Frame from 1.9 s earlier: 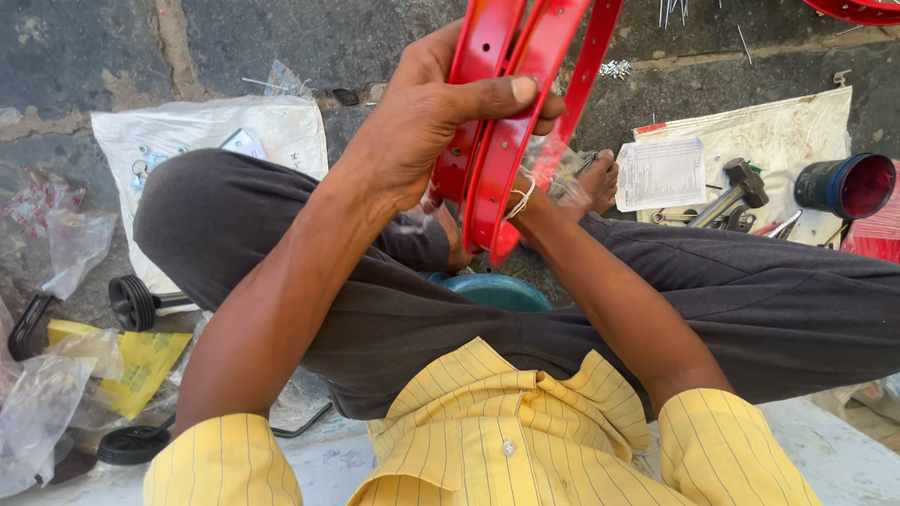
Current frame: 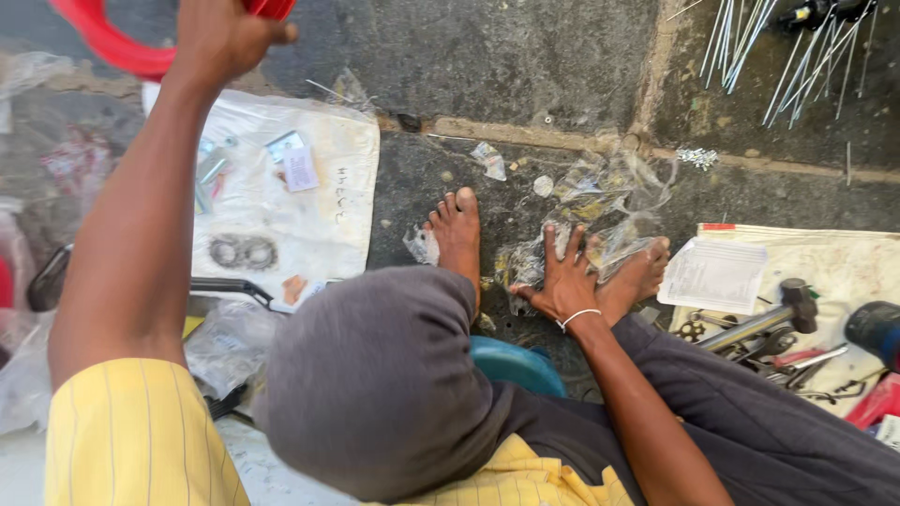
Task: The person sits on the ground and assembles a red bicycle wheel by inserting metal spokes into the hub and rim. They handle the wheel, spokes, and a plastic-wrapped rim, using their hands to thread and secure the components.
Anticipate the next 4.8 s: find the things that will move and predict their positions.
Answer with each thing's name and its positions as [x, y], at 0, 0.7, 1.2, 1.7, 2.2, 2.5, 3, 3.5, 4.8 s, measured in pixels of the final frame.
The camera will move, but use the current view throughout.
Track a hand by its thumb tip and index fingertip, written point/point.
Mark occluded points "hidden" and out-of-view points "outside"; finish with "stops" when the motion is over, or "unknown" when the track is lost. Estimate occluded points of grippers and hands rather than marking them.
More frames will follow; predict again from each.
red wheel rim: [155, 35] [264, 42] [235, 20] stops
red wheel rim: [141, 49] [245, 60] [213, 38] stops
clear plastic wrap: [598, 211] [595, 189] [573, 224] [609, 184] [564, 135] [468, 130] [487, 147] [508, 165] [461, 182]
left hand: [285, 33]/[255, 5] [298, 56]/[279, 17] [408, 238]/[424, 216] [413, 115]/[415, 103] [560, 156]/[556, 140] [431, 91]/[454, 101] [498, 169]/[511, 152] [488, 114]/[510, 131] [466, 191]/[463, 186]
right hand: [511, 291]/[550, 224] [619, 199]/[624, 171] [556, 279]/[575, 238] [612, 193]/[611, 185] [545, 167]/[551, 156] [529, 176]/[545, 163] [542, 185]/[531, 188] [511, 145]/[482, 143] [527, 215]/[530, 231]

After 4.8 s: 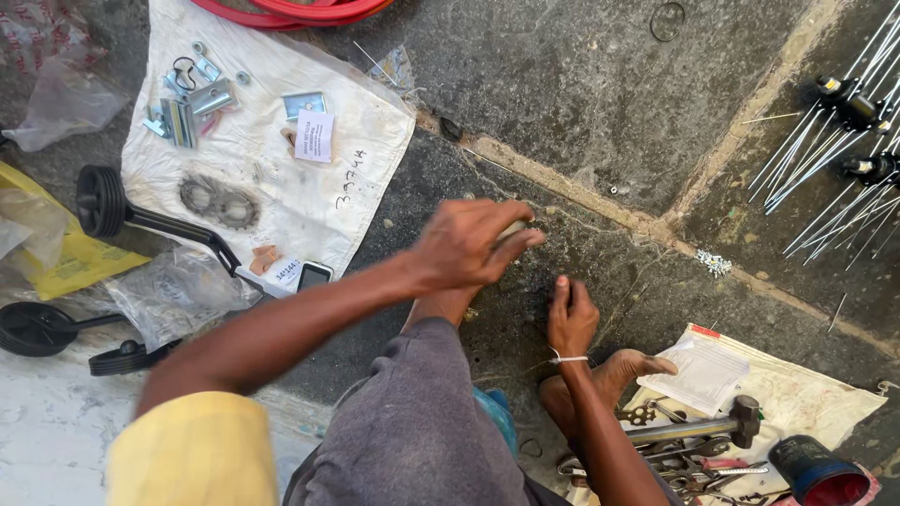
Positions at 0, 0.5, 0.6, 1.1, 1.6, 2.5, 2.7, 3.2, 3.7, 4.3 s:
red wheel rim: [309, 8] [309, 8] outside [485, 21] [684, 28] stops
black hub with spokes: [872, 167] [872, 167] [872, 167] [872, 167] [872, 167] [872, 167] [872, 167] outside outside [895, 107]
left hand: [515, 243]/[512, 234] [444, 247]/[469, 217] [412, 171]/[426, 136] outside [474, 116]/[465, 98] [455, 224]/[458, 210] [449, 227]/[451, 213] [445, 229]/[447, 214] stops
right hand: [563, 274]/[559, 287] [563, 278]/[566, 300] [565, 281]/[568, 300] [567, 285]/[571, 306] [606, 345]/[620, 334] [811, 219]/[854, 212] [851, 176]/outside [842, 183]/outside [849, 190]/[877, 189] [863, 166]/[884, 167]

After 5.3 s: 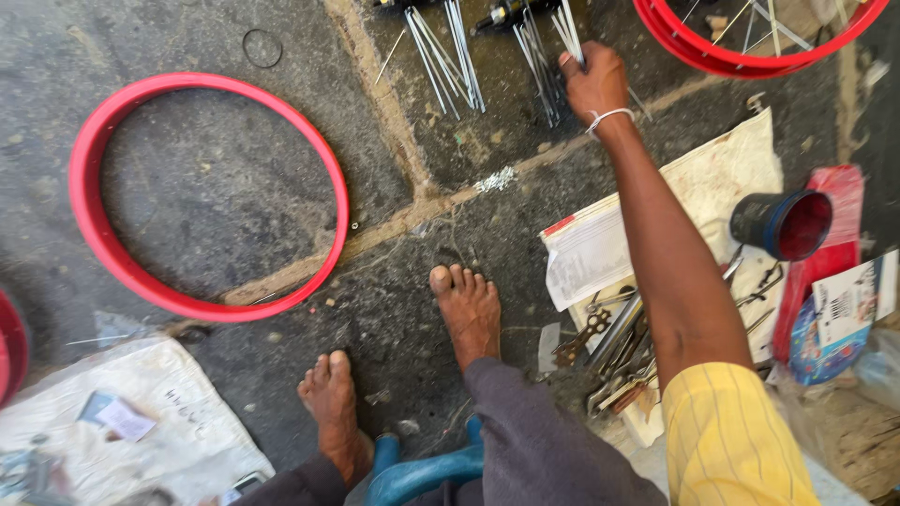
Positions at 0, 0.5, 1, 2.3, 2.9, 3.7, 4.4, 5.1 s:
black hub with spokes: [515, 11] [630, 66] outside hidden hidden hidden outside hidden
left hand: [311, 365]/[302, 351] outside [429, 491]/[410, 442] unknown
right hand: [564, 56]/[575, 63] [619, 37]/[651, 49] outside outside outside outside outside/[412, 472] [436, 505]/[399, 475]

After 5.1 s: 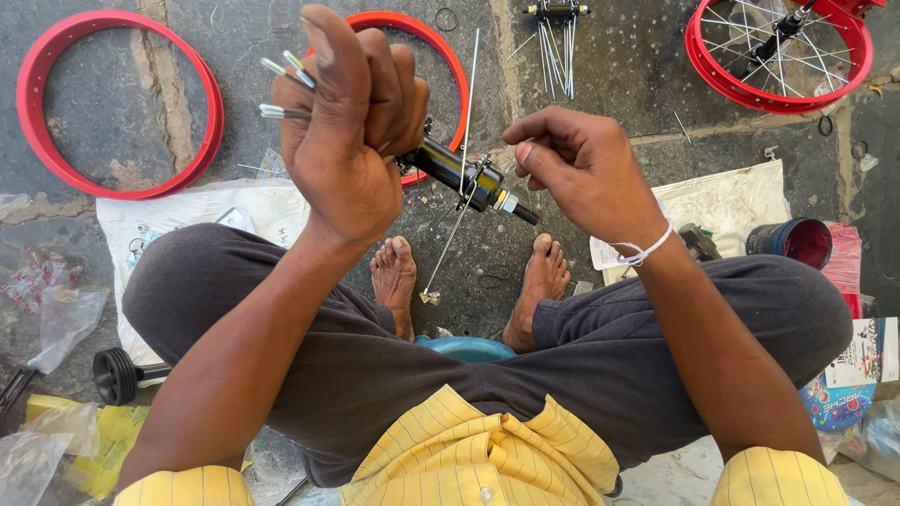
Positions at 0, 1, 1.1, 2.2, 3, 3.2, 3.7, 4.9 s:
black hub with spokes: [453, 171] [467, 174] [467, 173] [452, 161] [448, 132] [442, 117] [455, 108] [492, 164]
left hand: [306, 54]/[366, 142] [419, 82]/[432, 148] [413, 74]/[434, 139] [352, 10]/[386, 97] outside/[361, 45] outside/[346, 45] outside/[365, 59] [512, 45]/[509, 96]
right hand: [519, 157]/[502, 142] [511, 140]/[507, 131] [519, 144]/[513, 135] [494, 241]/[463, 218] [465, 182]/[490, 185] [462, 146]/[480, 155] [470, 141]/[490, 149] [522, 114]/[522, 88]

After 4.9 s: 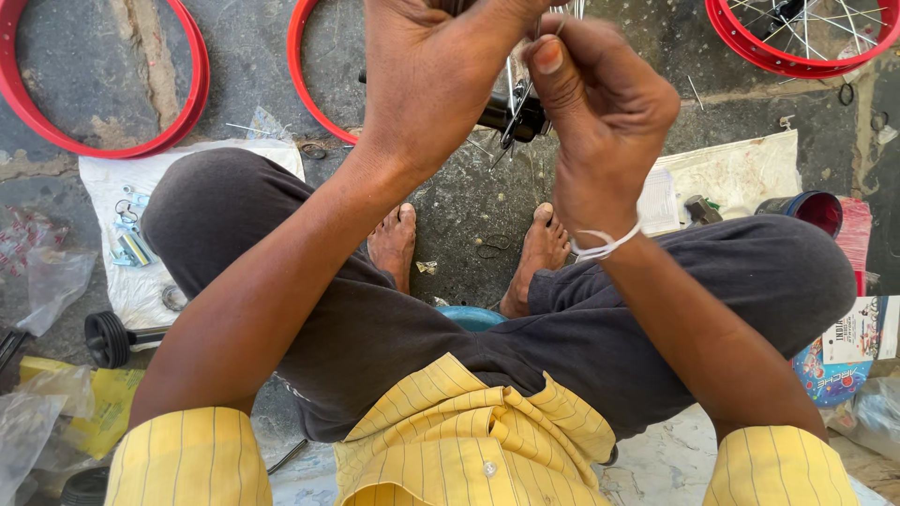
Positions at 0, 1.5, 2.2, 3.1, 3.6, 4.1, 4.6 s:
red wheel rim: [374, 59] [374, 59] [374, 59] [358, 25] [394, 139] [414, 173] [421, 160]
black hub with spokes: [499, 115] [466, 136] [447, 153] [545, 102] [509, 153] [490, 185] [465, 210]
left hand: outside/[519, 37] outside/[427, 31] outside/[416, 12] [303, 11]/[302, 29] [383, 71]/[399, 83] [450, 177]/[413, 140] [460, 180]/[438, 160]
right hand: [534, 57]/[533, 29] [493, 109]/[476, 121] [462, 100]/[457, 124] [573, 36]/[575, 75] [514, 96]/[527, 125] [497, 128]/[507, 152] [464, 169]/[483, 180]

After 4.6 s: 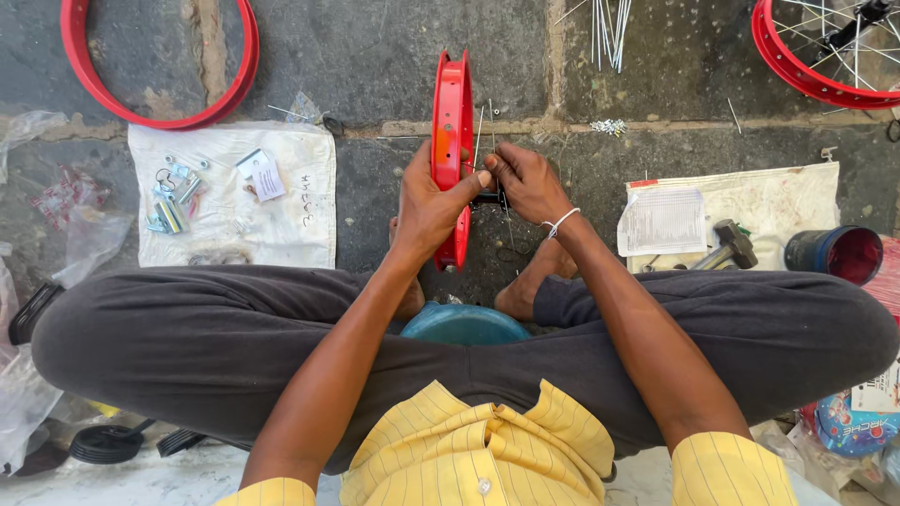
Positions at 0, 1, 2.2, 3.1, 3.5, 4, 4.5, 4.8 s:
red wheel rim: [451, 159] [465, 150] [485, 154] [488, 167] [483, 166] [475, 161] [488, 154] [489, 154]
black hub with spokes: [485, 197] [494, 187] [496, 193] [501, 180] [499, 189] [501, 209] [477, 188] [478, 184]
left hand: [485, 172]/[463, 147] [500, 190]/[483, 156] [520, 205]/[495, 165] [484, 195]/[473, 140] [490, 191]/[479, 156] [503, 215]/[506, 214] [504, 214]/[493, 223] [516, 207]/[507, 201]
right hand: [488, 155]/[506, 167] [488, 153]/[498, 169] [490, 156]/[493, 169] [492, 141]/[481, 143] [490, 145]/[474, 146] [625, 77]/[625, 75] [613, 132]/[619, 136] [612, 139]/[621, 139]

